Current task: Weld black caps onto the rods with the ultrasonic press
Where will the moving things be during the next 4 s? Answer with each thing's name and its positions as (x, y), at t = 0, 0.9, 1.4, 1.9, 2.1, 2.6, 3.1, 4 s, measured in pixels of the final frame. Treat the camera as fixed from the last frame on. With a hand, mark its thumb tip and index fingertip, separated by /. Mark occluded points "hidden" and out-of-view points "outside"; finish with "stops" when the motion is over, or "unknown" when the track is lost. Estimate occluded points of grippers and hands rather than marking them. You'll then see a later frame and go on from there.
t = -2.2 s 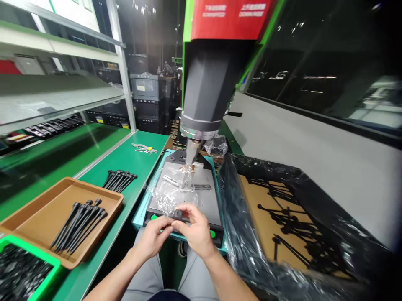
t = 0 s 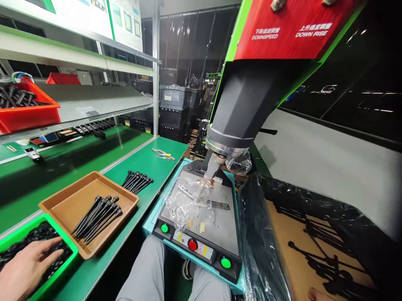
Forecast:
black rod with round head: hidden (223, 262) (194, 258) (193, 255) (202, 278) (236, 217) (217, 184) (210, 181)
small black cap: hidden hidden (188, 249) (189, 245) (195, 245) (237, 205) (213, 181) hidden
clear plastic film: (187, 203) (187, 203) (187, 203) (187, 203) (187, 203) (187, 203) (183, 192) (185, 190)

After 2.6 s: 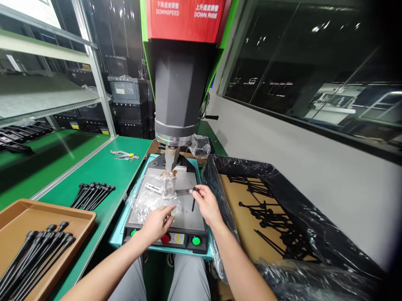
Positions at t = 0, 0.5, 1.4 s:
black rod with round head: (193, 201) (176, 174) (170, 174)
small black cap: (193, 190) (173, 173) hidden
clear plastic film: (150, 199) (145, 193) (145, 190)
left hand: (173, 215)/(176, 206) (168, 196)/(167, 197) (164, 196)/(164, 197)
right hand: (193, 191)/(194, 188) (174, 177)/(172, 173) (168, 174)/(168, 173)

